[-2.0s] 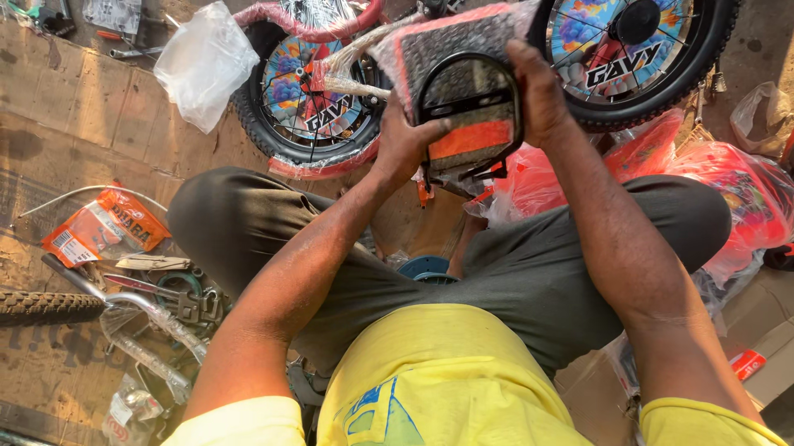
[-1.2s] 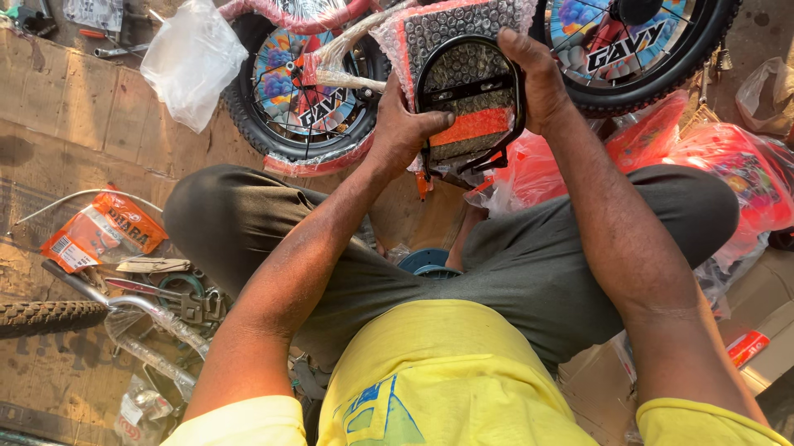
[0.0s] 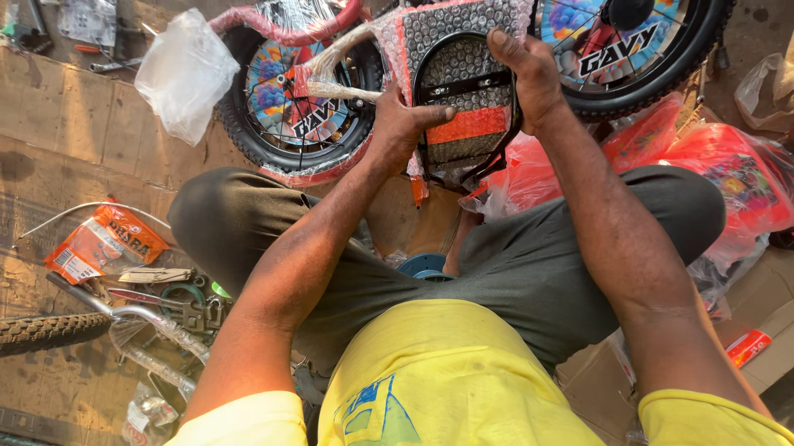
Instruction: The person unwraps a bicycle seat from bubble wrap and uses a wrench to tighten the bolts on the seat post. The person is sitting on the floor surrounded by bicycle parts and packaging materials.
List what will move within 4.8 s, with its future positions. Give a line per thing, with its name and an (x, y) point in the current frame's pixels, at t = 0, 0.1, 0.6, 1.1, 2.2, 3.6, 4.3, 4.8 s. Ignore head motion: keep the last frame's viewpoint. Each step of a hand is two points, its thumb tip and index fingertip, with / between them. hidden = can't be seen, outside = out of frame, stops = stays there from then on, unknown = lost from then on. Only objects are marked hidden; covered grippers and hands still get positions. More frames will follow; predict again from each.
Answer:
bubble-wrapped seat with black metal frame: (462, 84) (460, 82) (462, 80) (457, 79) (464, 68) (463, 69) (466, 85) (462, 76)
pink children's bicycle: (360, 50) (359, 46) (358, 45) (352, 42) (354, 42) (372, 32) (366, 49) (357, 42)
small metal nut: hidden hidden hidden (467, 50) hidden hidden (445, 86) (439, 76)
left hand: (452, 111)/(421, 72) (451, 114)/(417, 70) (443, 108)/(430, 72) (444, 104)/(428, 71) (447, 104)/(437, 76) (441, 102)/(438, 74) (444, 110)/(431, 78) (442, 103)/(415, 67)
right hand: (500, 39)/(493, 42) (502, 35)/(488, 36) (570, 22)/(563, 4) (477, 52)/(467, 42) (433, 86)/(454, 77) (433, 76)/(450, 67) unknown

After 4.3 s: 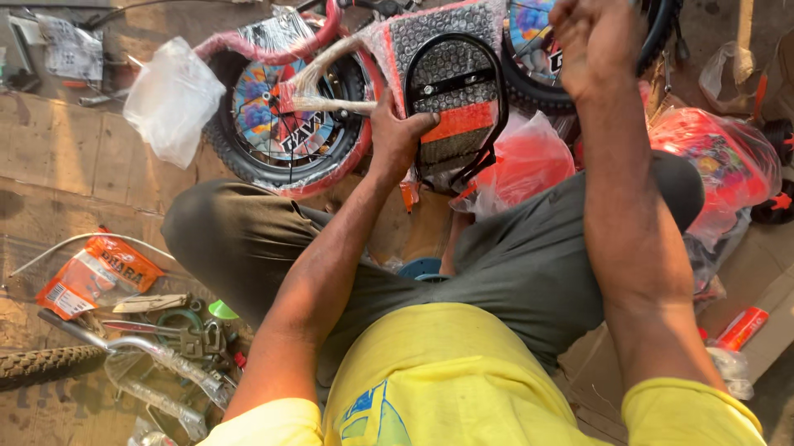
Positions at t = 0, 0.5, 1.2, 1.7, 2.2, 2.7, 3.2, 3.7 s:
bubble-wrapped seat with black metal frame: (449, 87) (444, 78) (431, 78) (431, 69) (429, 72) (438, 65) (437, 60) (444, 51)
pink children's bicycle: (347, 59) (338, 53) (337, 46) (327, 41) (325, 47) (320, 51) (323, 56) (324, 42)
small metal nut: (428, 89) (422, 80) (416, 80) (414, 72) (413, 74) (420, 70) (427, 65) (431, 58)
left hand: (430, 113)/(414, 83) (427, 106)/(397, 73) (420, 102)/(412, 81) (418, 94)/(406, 75) (420, 94)/(407, 73) (423, 91)/(408, 72) (434, 87)/(421, 68) (438, 90)/(419, 61)

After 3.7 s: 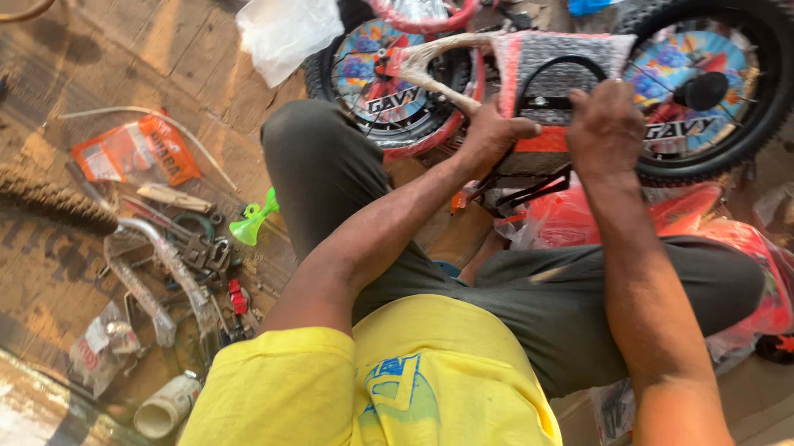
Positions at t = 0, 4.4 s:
bubble-wrapped seat with black metal frame: (553, 99) (528, 27)
pink children's bicycle: (454, 50) (494, 88)
left hand: (536, 129)/(525, 100) outside
right hand: (574, 98)/(594, 106) (492, 163)/(509, 143)

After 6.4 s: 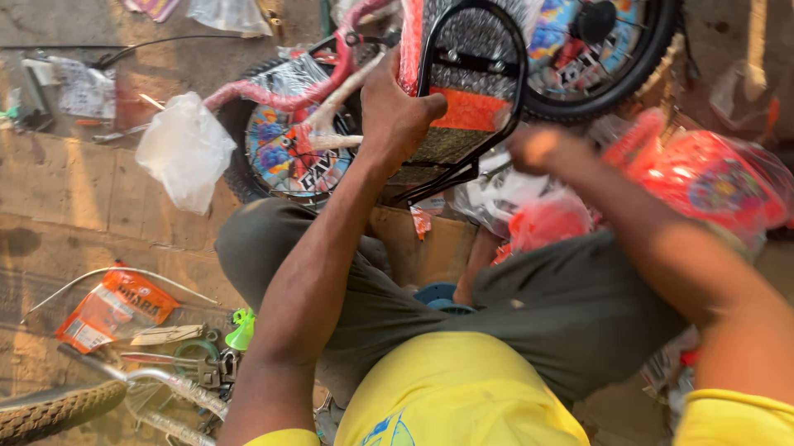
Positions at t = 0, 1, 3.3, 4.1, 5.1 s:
bubble-wrapped seat with black metal frame: (469, 77) (509, 105) (502, 93) (490, 81) (466, 68)
pink children's bicycle: (347, 81) (391, 70) (372, 76) (370, 72) (358, 92)
small steel wrench: hidden (573, 92) (508, 104) (510, 50) (526, 34)
small metal nut: (452, 56) (502, 89) (489, 78) (481, 68) (443, 53)
small metal nut: (499, 66) hidden (526, 91) (518, 84) (492, 51)
left hand: (437, 100)/(418, 53) (481, 128)/(470, 69) (469, 111)/(449, 62) (462, 100)/(429, 44) (439, 99)/(399, 44)
right hand: (515, 153)/(517, 147) (577, 80)/(569, 53) (518, 144)/(522, 123) outside (545, 29)/(538, 13)

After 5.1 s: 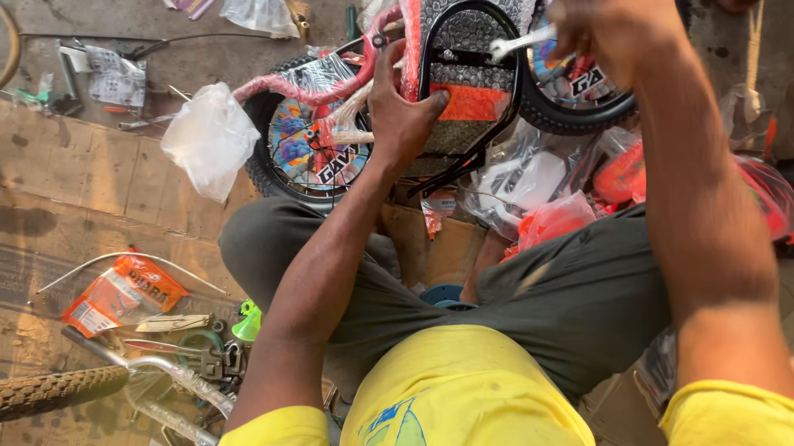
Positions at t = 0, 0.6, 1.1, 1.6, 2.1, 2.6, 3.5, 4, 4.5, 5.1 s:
bubble-wrapped seat with black metal frame: (469, 69) (477, 92) (491, 99) (492, 90) (487, 97) (490, 104) (472, 89) (471, 94) (465, 89) (487, 74)
pink children's bicycle: (366, 87) (371, 80) (376, 79) (380, 85) (375, 77) (378, 78) (370, 88) (370, 89) (366, 91) (385, 79)
small steel wrench: (526, 40) (504, 82) (503, 79) (474, 108) (502, 78) (505, 89) (502, 76) (505, 65) (491, 73) (519, 56)
small metal nut: (448, 55) (462, 75) (477, 84) (476, 83) (474, 82) (479, 88) (456, 73) (462, 79) (449, 75) hidden
small metal nut: (494, 55) (507, 77) (518, 96) (514, 92) hidden hidden hidden hidden hidden hidden
left hand: (442, 98)/(407, 44) (455, 114)/(420, 53) (466, 119)/(436, 58) (463, 114)/(429, 66) (462, 116)/(431, 59) (465, 119)/(438, 68) (449, 119)/(416, 49) (453, 123)/(417, 54) (444, 118)/(409, 50) (466, 108)/(438, 36)
right hand: (543, 36)/(537, 21) (510, 88)/(508, 70) (508, 72)/(507, 65) (479, 128)/(477, 120) (517, 73)/(512, 65) (522, 81)/(520, 81) (498, 82)/(511, 73) (489, 71)/(518, 76) (477, 74)/(509, 77) (523, 67)/(532, 64)

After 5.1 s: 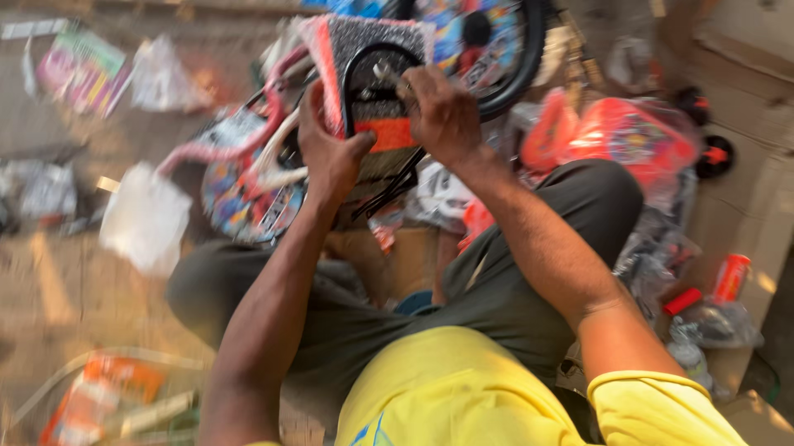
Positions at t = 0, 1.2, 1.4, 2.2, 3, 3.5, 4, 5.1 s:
bubble-wrapped seat with black metal frame: (377, 99) (363, 101) (360, 120) (381, 120) (371, 117) stops
pink children's bicycle: (283, 130) (264, 121) (262, 146) (276, 122) (271, 122) stops
small steel wrench: (395, 78) (393, 64) (405, 96) (428, 100) (419, 91) (419, 109) hidden (414, 92)
small metal nut: hidden hidden hidden (362, 113) (351, 111) stops
small metal nut: hidden hidden hidden (407, 109) (395, 105) stops
left hand: (368, 135)/(321, 78) (353, 124)/(297, 80) (351, 150)/(301, 108) (364, 151)/(316, 98) (358, 147)/(303, 97) (352, 146)/(299, 97) (345, 144)/(291, 98) (355, 150)/(302, 101)
right hand: (402, 86)/(409, 82) (395, 73)/(386, 61) (421, 111)/(407, 91) (437, 87)/(432, 79) (444, 73)/(436, 68) (443, 124)/(442, 99) unknown

